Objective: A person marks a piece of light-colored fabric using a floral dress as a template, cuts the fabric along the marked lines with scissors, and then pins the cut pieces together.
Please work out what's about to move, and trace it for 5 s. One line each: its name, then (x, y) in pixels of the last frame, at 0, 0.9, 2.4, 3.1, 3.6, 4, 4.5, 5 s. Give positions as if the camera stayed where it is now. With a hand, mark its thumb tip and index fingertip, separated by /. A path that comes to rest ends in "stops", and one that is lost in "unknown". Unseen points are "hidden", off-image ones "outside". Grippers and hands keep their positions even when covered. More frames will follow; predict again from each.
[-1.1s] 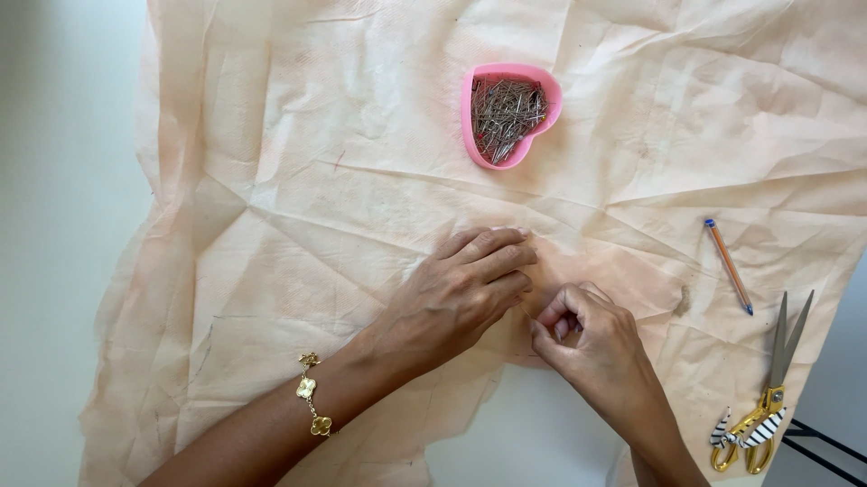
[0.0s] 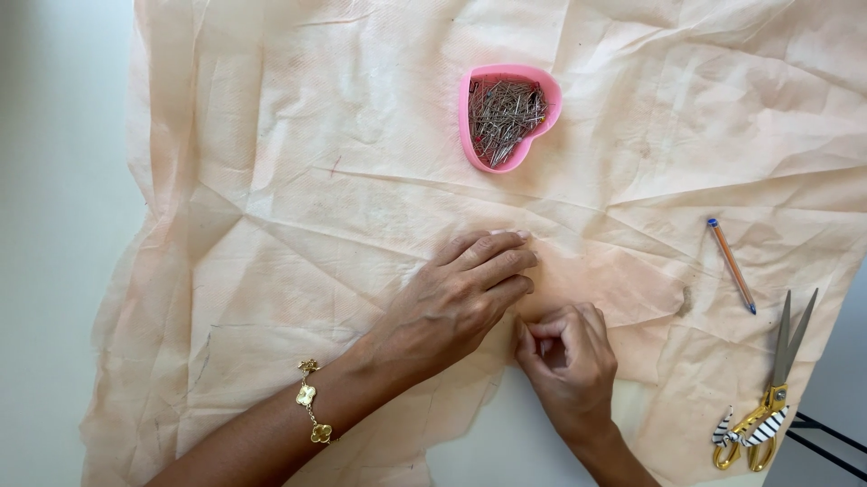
silver straight pin: hidden hidden hidden hidden hidden hidden (533, 126) (582, 237)
left hand: (513, 285)/(524, 290) (505, 295)/(533, 284) (541, 371)/(531, 286) (534, 366)/(531, 281) stops
right hand: (520, 318)/(538, 345) (509, 325)/(536, 328) (587, 163)/(619, 164) (520, 114)/(526, 102) (523, 123)/(536, 106) (519, 122)/(521, 106) (538, 125)/(550, 113) (595, 225)/(601, 221)

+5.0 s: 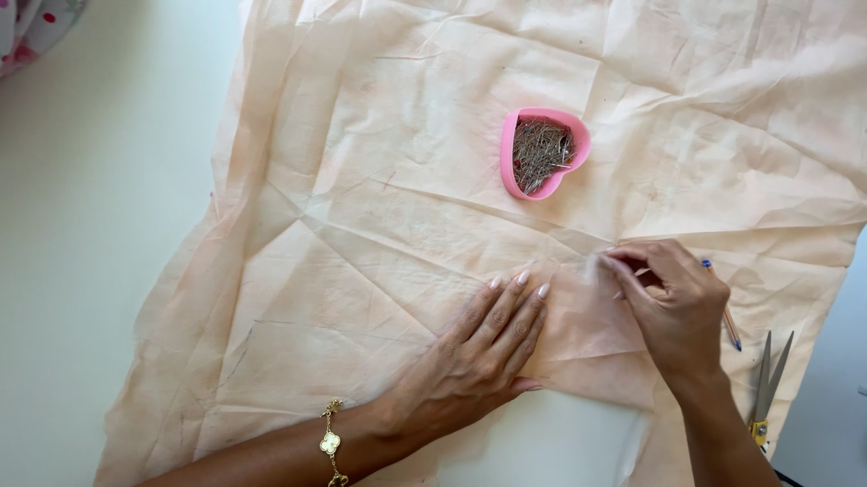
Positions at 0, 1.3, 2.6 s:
silver straight pin: (593, 266) (538, 291) (534, 291)
right hand: (606, 257)/(611, 254) (545, 297)/(539, 285) (550, 283)/(546, 284)

